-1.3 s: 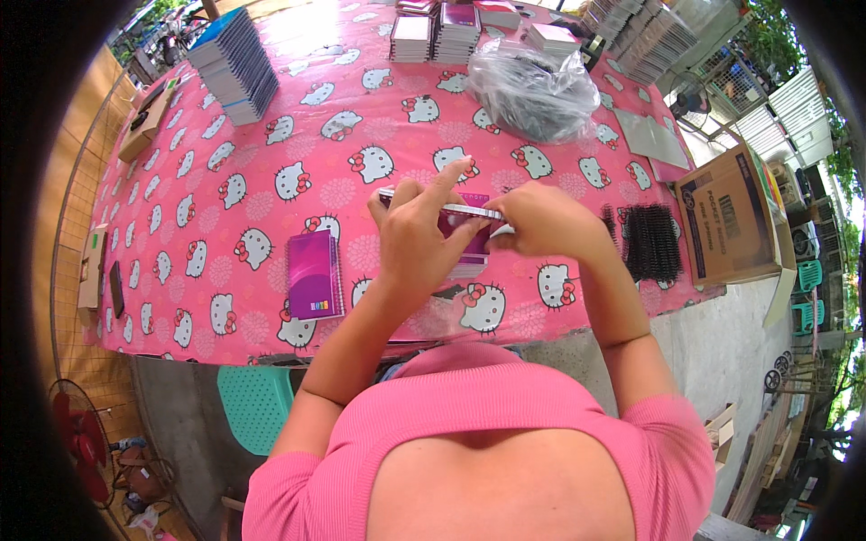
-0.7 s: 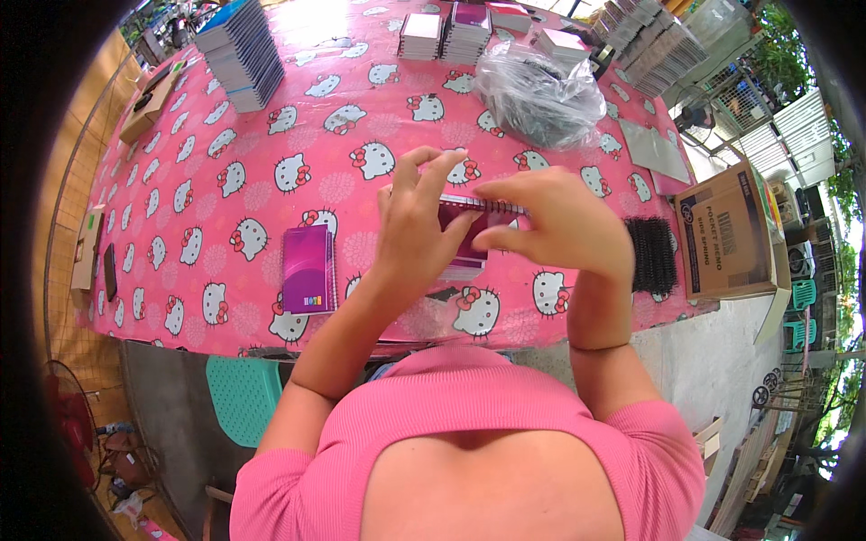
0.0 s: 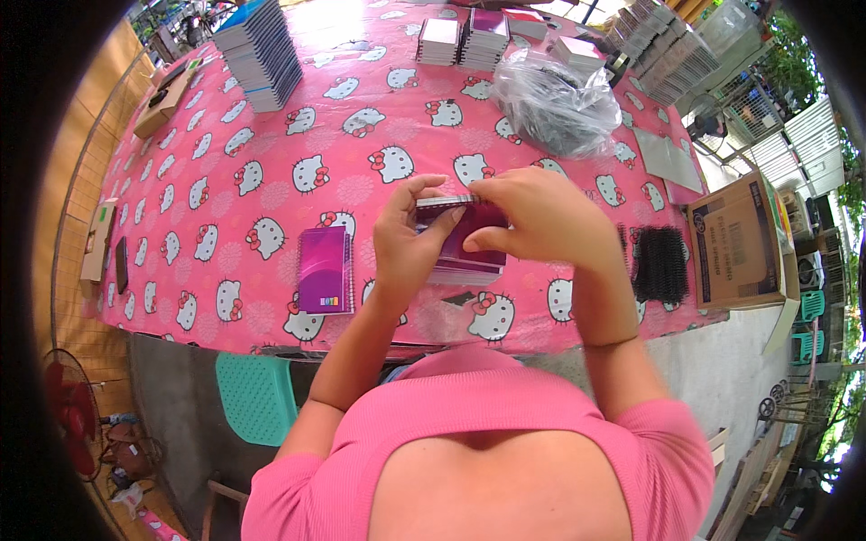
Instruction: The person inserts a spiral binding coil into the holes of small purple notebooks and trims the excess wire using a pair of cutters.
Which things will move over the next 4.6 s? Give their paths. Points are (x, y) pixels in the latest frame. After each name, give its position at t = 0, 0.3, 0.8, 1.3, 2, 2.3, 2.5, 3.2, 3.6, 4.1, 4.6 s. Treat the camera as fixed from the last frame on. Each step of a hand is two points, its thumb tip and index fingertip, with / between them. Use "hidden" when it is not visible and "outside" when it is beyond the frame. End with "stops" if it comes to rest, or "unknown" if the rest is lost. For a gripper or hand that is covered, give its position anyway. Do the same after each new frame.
purple notebook: (463, 214) (464, 207) (470, 211) (492, 215) (462, 215) (456, 213) (372, 201) (452, 237) stops
black spiral binding coil: (471, 199) (463, 194) (456, 198) (497, 200) (492, 217) (485, 212) (370, 184) (486, 237) (484, 239) (487, 242) (489, 245)
blue-handled wire cutters: hidden hidden hidden hidden (508, 274) (493, 276) (553, 232) (530, 231) (526, 218) (525, 220) (533, 220)
left hand: (458, 215)/(443, 180) (457, 206)/(441, 177) (442, 214)/(435, 181) (455, 206)/(443, 187) (469, 251)/(466, 239) (449, 238)/(446, 233) (334, 200)/(320, 192) (462, 296)/(460, 292) (461, 300)/(460, 295) unknown
right hand: (472, 237)/(490, 203) (474, 241)/(490, 206) (463, 240)/(471, 207) (544, 206)/(561, 180) (510, 295)/(521, 253) (519, 289)/(500, 279) (544, 246)/(555, 227) (524, 242)/(538, 215) (524, 231)/(533, 201) (523, 236)/(537, 211) (535, 237)/(548, 204)

